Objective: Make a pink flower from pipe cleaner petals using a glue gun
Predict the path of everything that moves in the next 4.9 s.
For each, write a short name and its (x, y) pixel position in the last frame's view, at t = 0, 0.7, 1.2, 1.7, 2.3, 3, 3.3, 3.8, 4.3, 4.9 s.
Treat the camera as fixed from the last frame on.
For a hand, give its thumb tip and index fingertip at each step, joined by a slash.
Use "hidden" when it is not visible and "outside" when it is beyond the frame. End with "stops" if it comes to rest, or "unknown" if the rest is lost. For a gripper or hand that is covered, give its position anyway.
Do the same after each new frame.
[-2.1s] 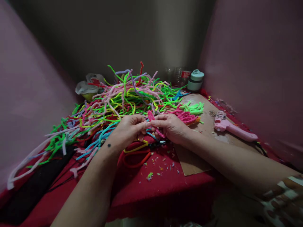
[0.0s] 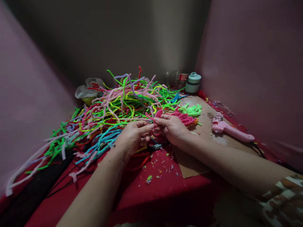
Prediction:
pink pipe cleaner: (157, 120) (157, 117) (154, 119) (155, 119) (155, 119) (156, 118) (151, 123) (159, 118) (156, 120) (166, 119)
left hand: (155, 125)/(151, 128) (143, 114)/(141, 116) (155, 124)/(152, 122) (151, 124)/(154, 124) (155, 126)/(151, 131) (150, 126)/(151, 127) (147, 120)/(151, 126) (151, 131)/(153, 132) (155, 128)/(155, 134) (163, 111)/(161, 114)
right hand: (153, 119)/(157, 121) (155, 118)/(158, 121) (152, 121)/(153, 124) (152, 122)/(156, 124) (153, 122)/(152, 125) (152, 121)/(155, 124) (152, 119)/(156, 124) (153, 120)/(157, 124) (153, 121)/(154, 126) (137, 164)/(145, 162)

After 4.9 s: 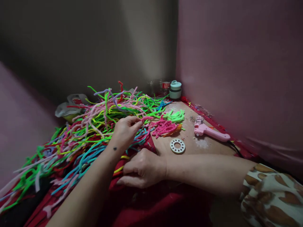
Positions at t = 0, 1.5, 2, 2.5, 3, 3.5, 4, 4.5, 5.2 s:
pink pipe cleaner: (148, 131) (135, 136) (138, 145) (140, 138) (135, 140) (126, 141) (129, 154) (132, 154) (132, 154)
pink pipe cleaner: hidden hidden hidden hidden hidden hidden hidden (118, 125) (127, 124)
left hand: (144, 123)/(143, 126) (119, 143)/(117, 147) (126, 151)/(127, 156) (124, 152)/(124, 160) (123, 148)/(122, 158) (107, 148)/(103, 156) (102, 150)/(94, 158) (114, 137)/(116, 127) (117, 137)/(118, 132)
right hand: (118, 186)/(128, 181) (122, 181)/(134, 183) (135, 133)/(126, 140) (144, 121)/(134, 125) (149, 109)/(139, 119) (150, 113)/(141, 117) (129, 120)/(126, 122) (120, 124)/(121, 126) (141, 121)/(145, 122)

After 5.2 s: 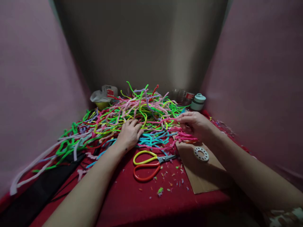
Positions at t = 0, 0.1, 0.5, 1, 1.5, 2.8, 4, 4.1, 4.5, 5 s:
pink pipe cleaner: (163, 120) (164, 122) (163, 129) (162, 129) (139, 133) (146, 124) (158, 111) (158, 113) (155, 121) (154, 124)
red and yellow handled scissors: (151, 164) (151, 164) (151, 164) (151, 164) (151, 164) (151, 164) (149, 155) (144, 154) (148, 137) (150, 139)
left hand: (143, 131)/(143, 126) (143, 130)/(143, 126) (143, 131)/(143, 127) (145, 126)/(143, 119) (154, 138)/(156, 129) (151, 128)/(150, 135) (152, 156)/(149, 154) (152, 152)/(154, 145) (144, 139)/(147, 130) (142, 142)/(149, 131)
right hand: (177, 121)/(180, 123) (183, 122)/(185, 124) (193, 129)/(199, 131) (193, 126)/(194, 127) (171, 129)/(170, 131) (159, 141)/(160, 145) (180, 123)/(179, 124) (179, 122)/(179, 124) (175, 123)/(176, 126) (173, 126)/(177, 132)

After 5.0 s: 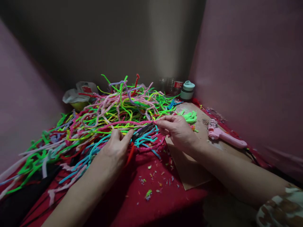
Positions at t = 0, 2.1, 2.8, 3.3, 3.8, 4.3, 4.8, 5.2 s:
pink pipe cleaner: (133, 123) (136, 120) (133, 124) (132, 137) (135, 135) (133, 120) (135, 117) (139, 114)
red and yellow handled scissors: (134, 139) (136, 140) (123, 136) (115, 135) (117, 136) (136, 140) stops
left hand: (125, 144)/(132, 130) (130, 144)/(136, 131) (139, 139)/(133, 130) (134, 135)/(130, 130) (132, 135)/(129, 139) (131, 146)/(135, 133) (126, 146)/(132, 131) (129, 148)/(134, 138)
right hand: (156, 122)/(161, 128) (157, 126)/(156, 128) (157, 123)/(162, 130) (146, 146)/(149, 151) (147, 140)/(147, 143) (155, 127)/(155, 129) (155, 131)/(154, 131) (154, 131)/(153, 131)

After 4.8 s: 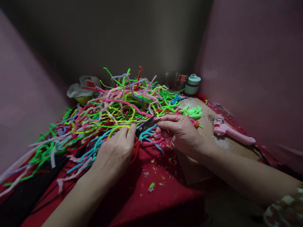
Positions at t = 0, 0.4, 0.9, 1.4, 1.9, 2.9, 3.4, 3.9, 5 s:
pink pipe cleaner: (138, 110) (142, 107) (144, 107) (148, 107) (152, 105) (156, 103) (148, 106) (146, 106) (145, 106)
red and yellow handled scissors: (138, 134) (140, 135) (142, 137) (143, 138) (143, 139) (146, 139) (137, 132) (136, 132) (141, 135)
left hand: (129, 140)/(135, 125) (132, 142)/(137, 132) (132, 144)/(140, 132) (134, 147)/(144, 136) (137, 150)/(146, 138) (137, 150)/(144, 135) (132, 138)/(135, 127) (134, 140)/(136, 126) (132, 143)/(136, 132)
right hand: (158, 125)/(157, 125) (158, 125)/(157, 125) (158, 126)/(157, 127) (158, 125)/(156, 125) (158, 125)/(155, 124) (158, 128)/(159, 133) (156, 127)/(156, 129) (157, 123)/(156, 125) (159, 125)/(160, 127)

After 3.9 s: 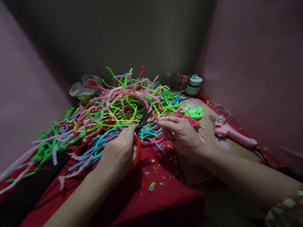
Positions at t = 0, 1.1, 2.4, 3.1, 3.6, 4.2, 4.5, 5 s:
pink pipe cleaner: (148, 105) (147, 105) (125, 128) (134, 118) (140, 111) (140, 111) (136, 120) (138, 137)
red and yellow handled scissors: (138, 131) (142, 135) (107, 124) (120, 124) (140, 132) (141, 133) (114, 126) (116, 128)
left hand: (135, 139)/(138, 125) (133, 142)/(138, 132) (130, 128)/(125, 129) (128, 131)/(126, 120) (133, 139)/(138, 126) (132, 141)/(139, 131) (132, 129)/(128, 122) (137, 130)/(127, 130)
right hand: (159, 122)/(157, 125) (161, 125)/(162, 126) (146, 144)/(145, 149) (154, 130)/(155, 134) (160, 126)/(166, 131) (159, 125)/(164, 130) (155, 128)/(160, 132) (148, 143)/(145, 144)

